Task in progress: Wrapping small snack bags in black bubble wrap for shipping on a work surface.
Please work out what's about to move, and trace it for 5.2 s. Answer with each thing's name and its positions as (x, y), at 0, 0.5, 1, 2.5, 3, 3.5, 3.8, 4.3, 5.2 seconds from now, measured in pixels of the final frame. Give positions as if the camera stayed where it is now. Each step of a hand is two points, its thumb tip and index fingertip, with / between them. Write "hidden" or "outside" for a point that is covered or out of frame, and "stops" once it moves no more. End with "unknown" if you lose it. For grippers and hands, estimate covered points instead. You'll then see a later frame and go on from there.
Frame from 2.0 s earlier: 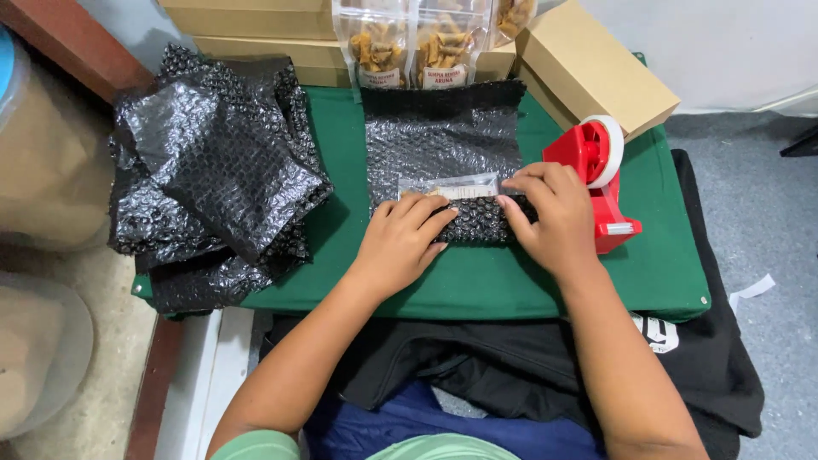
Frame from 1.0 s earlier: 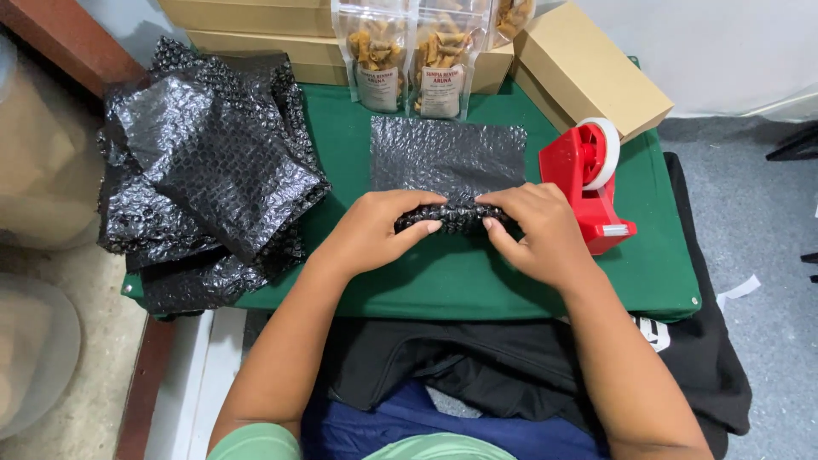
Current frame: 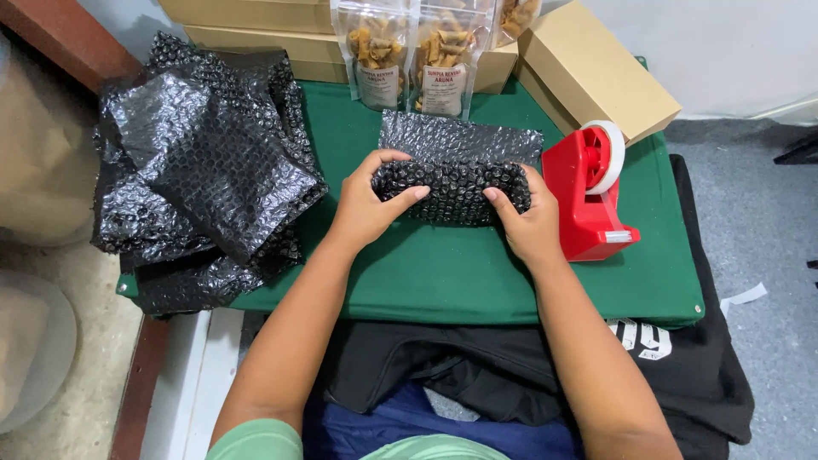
black bubble wrap sheet: (455, 174) (440, 187) (418, 176) (437, 159) (441, 162) (437, 159) (437, 157) (437, 164) (461, 183)
small clear snack bag: hidden (439, 207) (435, 194) (437, 197) (445, 184) (435, 182) (435, 181) hidden hidden
left hand: (424, 191)/(406, 156) (378, 176)/(416, 165) (396, 174)/(399, 168) (432, 277)/(432, 218) (413, 214)/(413, 197) (435, 244)/(440, 214) (424, 236)/(437, 205) (421, 229)/(438, 198) (426, 177)/(417, 154)
right hand: (489, 185)/(503, 165) (483, 242)/(477, 236) (473, 190)/(473, 182) (452, 247)/(463, 215) (470, 205)/(477, 197) (463, 226)/(469, 213) (464, 235)/(460, 208) (473, 214)/(467, 197) (481, 200)/(494, 158)

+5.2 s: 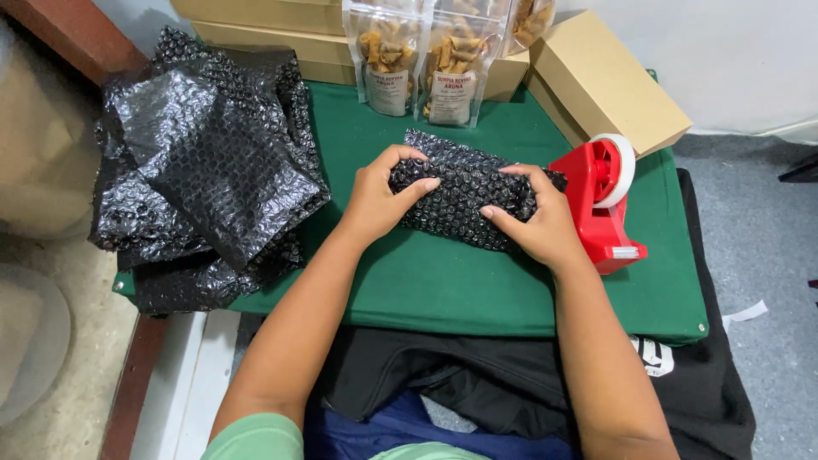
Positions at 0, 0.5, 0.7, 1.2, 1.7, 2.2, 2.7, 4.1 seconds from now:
black bubble wrap sheet: (468, 194) (455, 197) (460, 206) (450, 186) (455, 202) stops
small clear snack bag: hidden (449, 206) (454, 214) (445, 197) (458, 189) (467, 186) (454, 175) (477, 189)
left hand: (432, 187)/(424, 163) (416, 175)/(422, 168) (426, 188)/(432, 181) (434, 222)/(429, 176) (432, 200)/(429, 168) (441, 202)/(435, 186) (434, 178)/(432, 168) (463, 163)/(455, 159)
right hand: (487, 212)/(502, 170) (473, 278)/(470, 257) (512, 225)/(485, 204) (473, 207)/(488, 162) (483, 178)/(487, 167) (486, 172)/(491, 161) (471, 182)/(517, 113) (517, 165)/(520, 159)

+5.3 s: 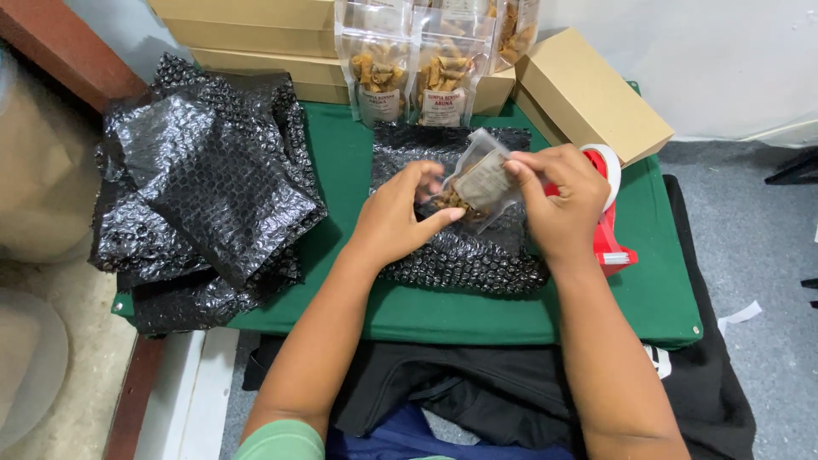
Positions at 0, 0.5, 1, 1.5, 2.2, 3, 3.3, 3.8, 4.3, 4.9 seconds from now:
black bubble wrap sheet: (455, 217) (457, 226) (451, 244) (451, 244) (451, 244) (451, 244) (451, 217) (449, 202) stops
small clear snack bag: (476, 183) (481, 193) (454, 218) (452, 233) (458, 235) (457, 233) (457, 233) hidden hidden hidden
left hand: (455, 218)/(438, 174) (420, 262)/(395, 173) (416, 222)/(428, 190) (410, 235)/(404, 203) (436, 255)/(438, 227) (436, 257)/(443, 230) (436, 257)/(442, 233) (401, 204)/(423, 211) (429, 218)/(438, 205) (446, 265)/(467, 218)
right hand: (510, 160)/(514, 158) (541, 184)/(539, 177) (503, 209)/(502, 208) (500, 237)/(495, 235) (494, 232)/(504, 213) (482, 371)/(477, 304) (497, 276)/(484, 271) (481, 218)/(478, 204) (483, 221)/(485, 203) (477, 275)/(475, 224)

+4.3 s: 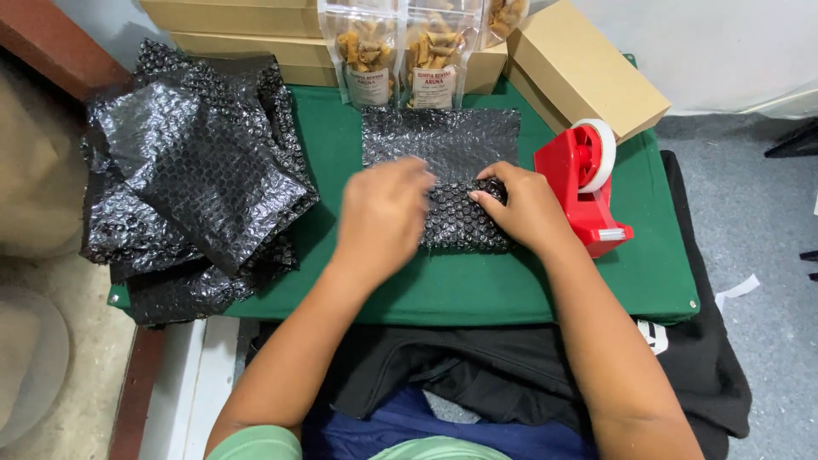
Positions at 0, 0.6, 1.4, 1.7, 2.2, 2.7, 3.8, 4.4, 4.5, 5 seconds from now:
black bubble wrap sheet: (444, 180) (444, 176) (453, 167) (452, 159) (452, 162) (453, 179) (435, 176) (444, 191) (445, 192) (444, 166)
left hand: (422, 196)/(432, 183) (442, 244)/(462, 196) (424, 205)/(426, 165) (413, 178)/(390, 140) (417, 159)/(384, 124) (415, 159)/(389, 129) (389, 154)/(365, 114) (398, 163)/(377, 126) (395, 162)/(378, 126) (389, 141)/(362, 113)
right hand: (478, 199)/(481, 180) (473, 253)/(470, 202) (502, 202)/(495, 180) (505, 172)/(502, 170) (502, 160)/(503, 176) (496, 183)/(509, 181) (441, 198)/(445, 158) (455, 182)/(475, 165) (456, 186)/(476, 174) (464, 172)/(487, 147)

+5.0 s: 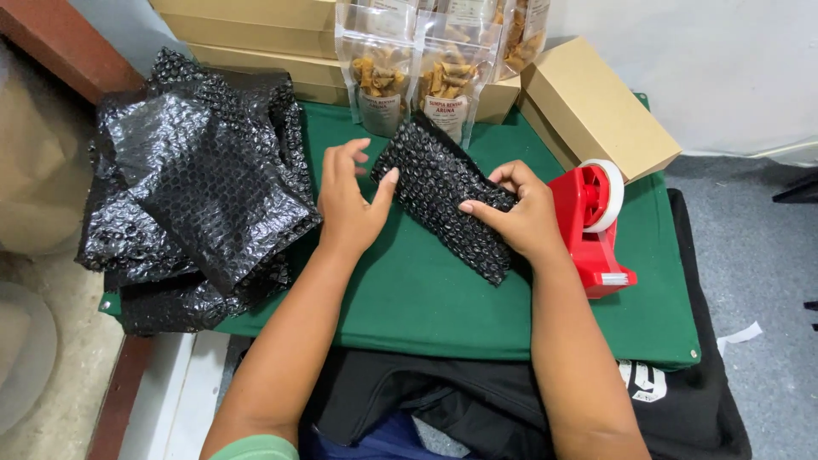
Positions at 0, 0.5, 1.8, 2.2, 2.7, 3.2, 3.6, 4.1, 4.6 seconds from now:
black bubble wrap sheet: (446, 197) (440, 175) (419, 239) (441, 197) (457, 204) (462, 180) (450, 187) stops
left hand: (392, 171)/(367, 143) (436, 177)/(420, 150) (459, 193)/(468, 216) (394, 159)/(418, 120) (443, 183)/(444, 172) (446, 171)/(447, 169) (424, 218)/(426, 210) (431, 224)/(425, 218) (433, 221)/(427, 199)
right hand: (466, 205)/(489, 182) (479, 188)/(493, 179) (463, 213)/(460, 189) (485, 186)/(488, 181) (476, 184)/(484, 178) (485, 174)/(489, 170) (467, 215)/(474, 208) (474, 219)/(483, 214) (474, 220)/(475, 179)

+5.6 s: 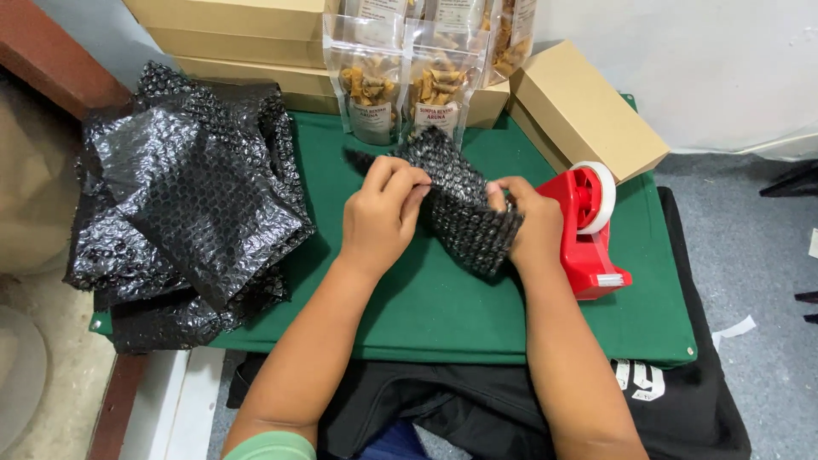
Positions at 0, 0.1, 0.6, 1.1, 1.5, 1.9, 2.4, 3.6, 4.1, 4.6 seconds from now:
black bubble wrap sheet: (454, 202) (447, 204) (429, 216) (441, 227) (442, 245) (444, 237) (444, 239) (440, 227) (439, 226) (438, 212)
small clear snack bag: hidden hidden (442, 227) (436, 214) (438, 222) (439, 225) (439, 242) (432, 264) stops
left hand: (421, 182)/(424, 188) (420, 186)/(424, 183) (376, 153)/(359, 134) (403, 198)/(386, 157) (401, 191)/(370, 155) (399, 186)/(373, 148) (385, 186)/(376, 148) (435, 242)/(435, 221) (432, 255)/(425, 236) (430, 262)/(421, 241)
right hand: (489, 189)/(492, 188) (479, 195)/(488, 187) (459, 213)/(465, 186) (459, 207)/(462, 191) (438, 256)/(439, 218) (447, 259)/(440, 215) (446, 274)/(439, 230) (430, 346)/(443, 317) (434, 340)/(449, 333) (450, 278)/(455, 273)

